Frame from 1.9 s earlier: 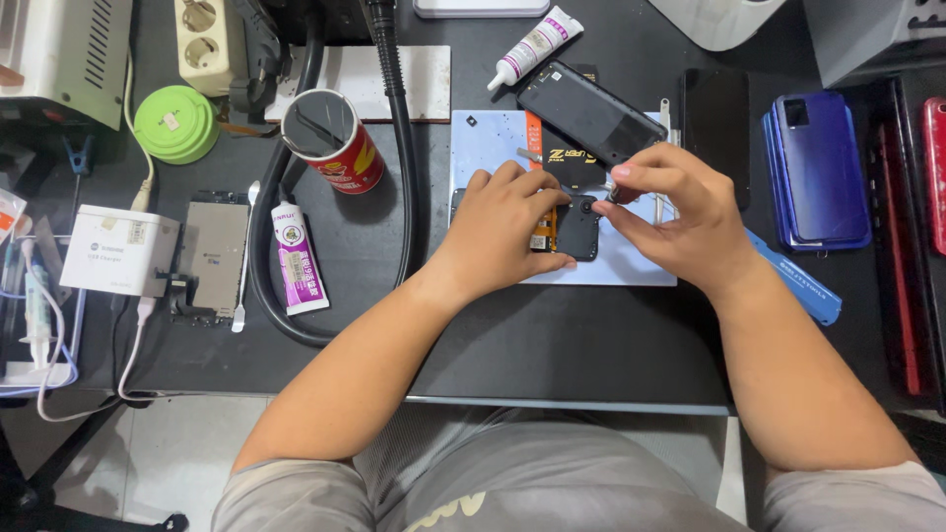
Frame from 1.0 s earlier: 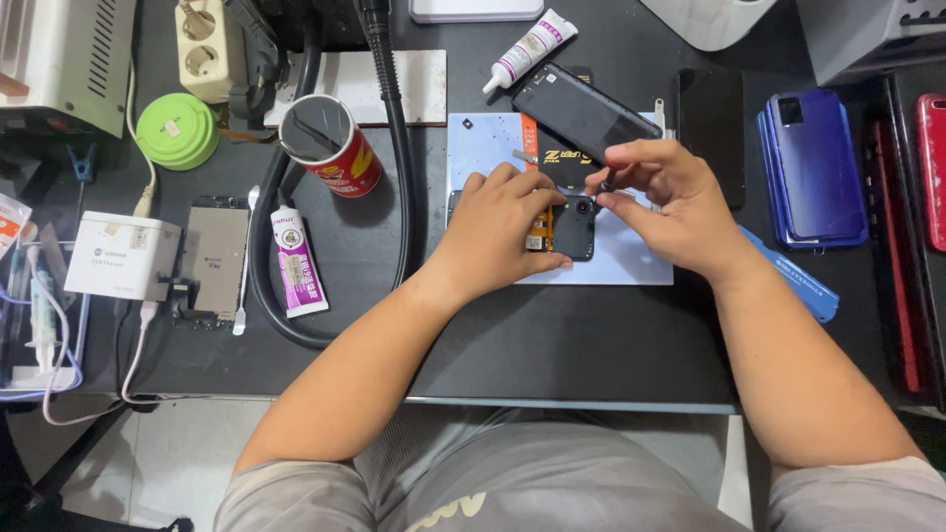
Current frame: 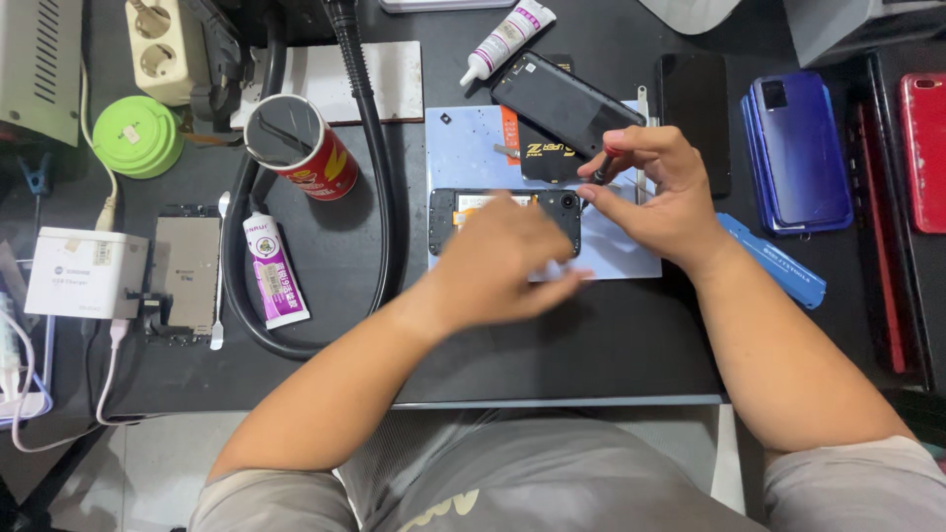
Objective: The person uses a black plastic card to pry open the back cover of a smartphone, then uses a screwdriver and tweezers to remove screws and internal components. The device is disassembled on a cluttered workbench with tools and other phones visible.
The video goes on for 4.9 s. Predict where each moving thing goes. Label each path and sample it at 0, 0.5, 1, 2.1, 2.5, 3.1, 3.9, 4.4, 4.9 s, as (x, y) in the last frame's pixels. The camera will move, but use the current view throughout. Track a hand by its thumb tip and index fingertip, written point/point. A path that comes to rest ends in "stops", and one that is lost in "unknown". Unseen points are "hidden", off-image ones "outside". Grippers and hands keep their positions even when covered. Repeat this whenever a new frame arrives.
red-capped screwdriver: (600, 173) (594, 180) (583, 168) (590, 161) (593, 164) (591, 169) (591, 164) (599, 150) (607, 142)
left hand: (593, 300)/(554, 276) (554, 267)/(531, 189) (557, 247)/(518, 174) (571, 302)/(539, 290) (553, 237)/(534, 184) (556, 244)/(540, 197) (553, 242)/(540, 196) (555, 239)/(540, 196) (545, 212)/(535, 209)
right hand: (585, 190)/(609, 138) (576, 200)/(600, 163) (580, 187)/(587, 155) (588, 173)/(611, 126) (598, 172)/(615, 128) (592, 180)/(606, 134) (585, 178)/(609, 130) (581, 175)/(615, 117) (590, 161)/(646, 93)

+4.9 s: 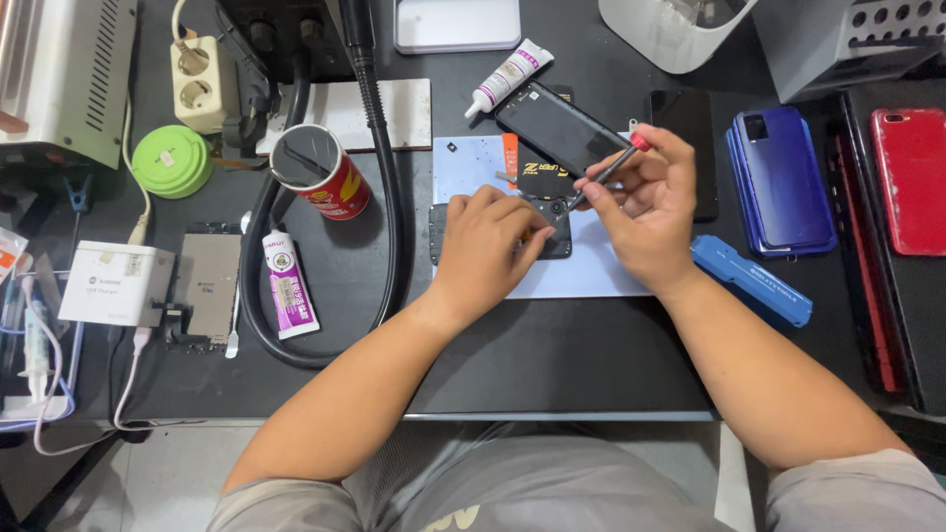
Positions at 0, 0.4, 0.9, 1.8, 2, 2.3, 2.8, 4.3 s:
red-capped screwdriver: (605, 173) (605, 187) (608, 184) (615, 228) (611, 229) (596, 241) (590, 234) (601, 227)
left hand: (548, 235)/(539, 232) (554, 233)/(546, 227) (550, 241)/(542, 231) (538, 269)/(530, 219) stops
right hand: (589, 189)/(638, 130) (581, 204)/(636, 154) (582, 201)/(627, 149) (590, 209)/(625, 205) (584, 214)/(620, 207) (560, 228)/(601, 226) (561, 235)/(590, 213) (574, 229)/(603, 200)

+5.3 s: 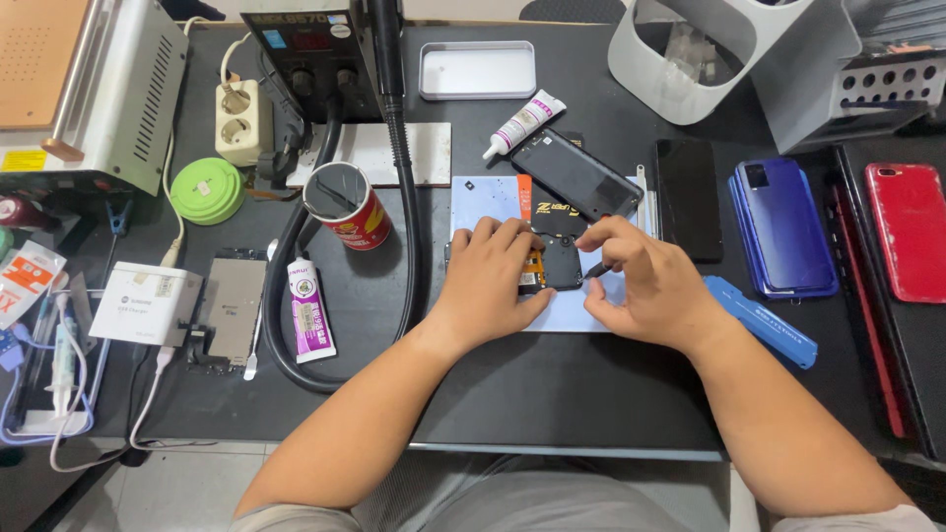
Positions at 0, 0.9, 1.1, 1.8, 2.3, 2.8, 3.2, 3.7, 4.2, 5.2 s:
opened smartphone: (519, 265) (517, 261) (518, 263) (516, 263) (517, 262) (518, 263) (518, 263) (522, 294) (539, 280) (550, 272)
red-capped screwdriver: (600, 269) (606, 262) (609, 261) (626, 239) (627, 222) (609, 234) (613, 220) (582, 237) hidden hidden
black motherboard cover plate: (562, 262) (562, 262) (562, 262) (562, 262) (562, 262) (562, 262) (562, 262) (567, 297) (576, 270) (558, 223)
left hand: (548, 296)/(539, 246) (548, 294)/(538, 244) (548, 295)/(538, 245) (547, 294)/(538, 247) (556, 262)/(555, 256) (555, 256)/(557, 225) (554, 304)/(524, 222) (539, 336)/(537, 265) (561, 318)/(548, 249) (530, 255)/(524, 214)
right hand: (585, 277)/(609, 250) (594, 277)/(619, 243) (599, 276)/(619, 240) (611, 250)/(651, 217) (610, 232)/(657, 201) (595, 244)/(621, 226) (605, 227)/(623, 220) (581, 247)/(580, 230) (591, 269)/(572, 245) (564, 278)/(555, 233)

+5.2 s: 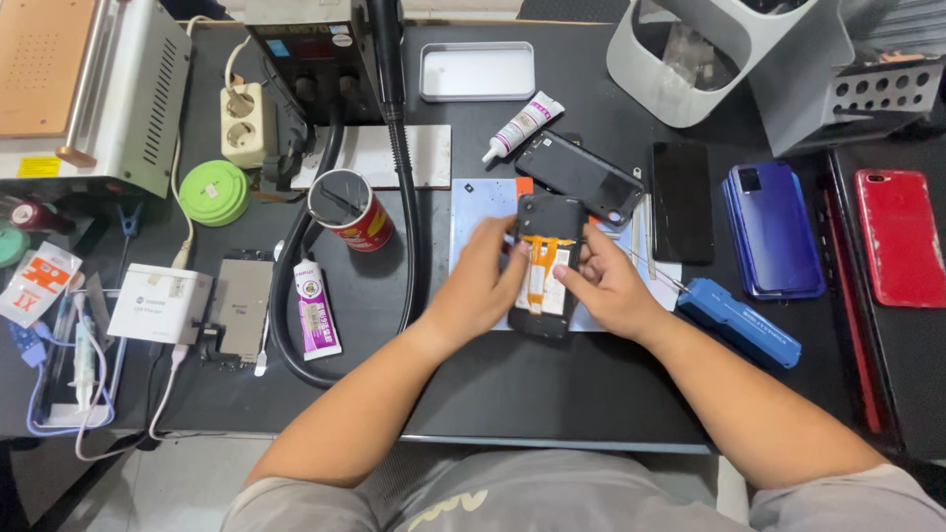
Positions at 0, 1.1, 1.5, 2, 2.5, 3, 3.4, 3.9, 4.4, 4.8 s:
opened smartphone: (544, 266) (544, 291) (549, 300) (548, 301) (549, 299) (545, 262) (510, 234) (512, 247) stops
long metal tweezers: (637, 231) (637, 231) (637, 231) (637, 231) (637, 231) (637, 231) (637, 231) (625, 231) (608, 253) (598, 248)
black motherboard cover plate: (550, 217) (538, 236) (542, 244) (542, 238) (538, 236) (556, 207) (538, 192) (537, 212) stops
left hand: (524, 249)/(518, 209) (509, 269)/(522, 227) (523, 273)/(525, 229) (533, 276)/(526, 233) (529, 268)/(520, 256) (552, 266)/(513, 190) (548, 259)/(504, 194) (536, 270)/(504, 197) (536, 273)/(505, 201) (536, 275)/(505, 204)
right hand: (557, 272)/(548, 228) (548, 288)/(530, 246) (549, 291)/(533, 254) (546, 289)/(530, 267) (546, 290)/(528, 248) (556, 270)/(555, 223) (594, 231)/(594, 216) (605, 243)/(628, 222) (611, 232)/(617, 226) (596, 229)/(613, 216)

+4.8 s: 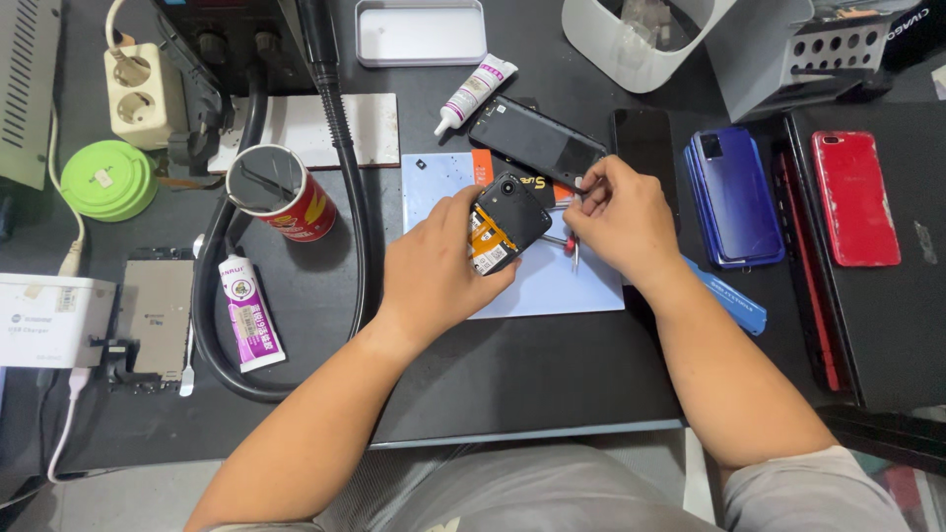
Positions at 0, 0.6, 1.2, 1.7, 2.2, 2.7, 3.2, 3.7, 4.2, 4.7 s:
opened smartphone: (489, 239) (487, 239) (485, 242) (488, 247) (490, 260) (485, 265) (492, 273) (489, 269) stops
long metal tweezers: (575, 229) (587, 210) (589, 161) (633, 165) (623, 193) (635, 209) (610, 170) (665, 163) (674, 173) (652, 172)
black motherboard cover plate: (516, 205) (512, 206) (509, 211) (524, 230) (531, 253) (526, 261) (534, 272) (532, 263) (530, 262) (528, 252)
left hand: (513, 263)/(477, 187) (510, 262)/(473, 187) (507, 262)/(474, 190) (495, 273)/(488, 200) (488, 290)/(502, 213) (482, 297)/(504, 218) (491, 310)/(512, 233) (491, 306)/(501, 227) (493, 307)/(500, 226) (493, 294)/(498, 214)
right hand: (571, 207)/(588, 192) (589, 219)/(602, 207) (607, 172)/(587, 151) (600, 189)/(612, 160) (575, 212)/(588, 196) (572, 223)/(581, 209) (578, 211)/(575, 195) (620, 189)/(630, 165) (624, 184)/(639, 168) (596, 185)/(599, 173)

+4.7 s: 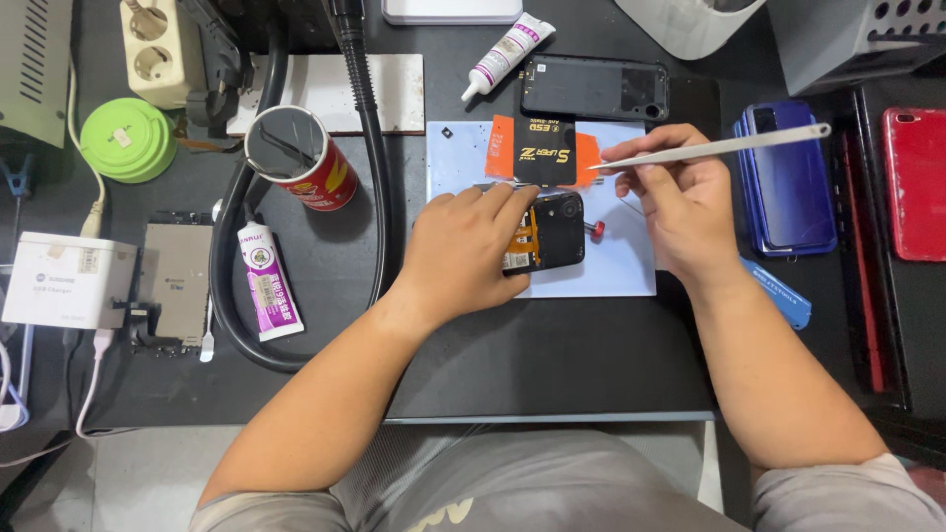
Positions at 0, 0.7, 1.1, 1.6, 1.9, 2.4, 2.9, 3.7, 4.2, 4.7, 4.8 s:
opened smartphone: (516, 238) (507, 230) (511, 236) (516, 243) (515, 239) (500, 224) (499, 220) (470, 179) (485, 189) (522, 240) (524, 245)
red-capped screwdriver: (593, 228) (593, 228) (593, 228) (593, 228) (593, 228) (593, 228) (593, 228) (593, 228) (582, 202) (632, 136) (623, 146)
long metal tweezers: (709, 148) (717, 183) (709, 168) (659, 148) (701, 126) (604, 182) (636, 178) (607, 158) (577, 191) (682, 140) (672, 143)
black motherboard cover plate: (560, 231) (556, 234) (559, 243) (561, 273) (564, 270) (550, 237) (567, 202) (598, 138) stops
left hand: (519, 272)/(530, 188) (501, 258)/(547, 186) (500, 269)/(551, 197) (512, 279)/(558, 205) (521, 279)/(533, 191) (512, 256)/(499, 173) (515, 248)/(494, 168) (496, 168)/(477, 143) (530, 210)/(470, 134) (534, 271)/(536, 196) (534, 276)/(544, 203)
right hand: (640, 158)/(644, 145) (623, 198)/(633, 186) (623, 205)/(630, 194) (615, 190)/(616, 183) (645, 154)/(648, 135) (572, 238)/(591, 204) (615, 177)/(660, 180) (591, 185)/(614, 170) (582, 211)/(600, 197) (621, 158)/(640, 151) (612, 163)/(637, 162)

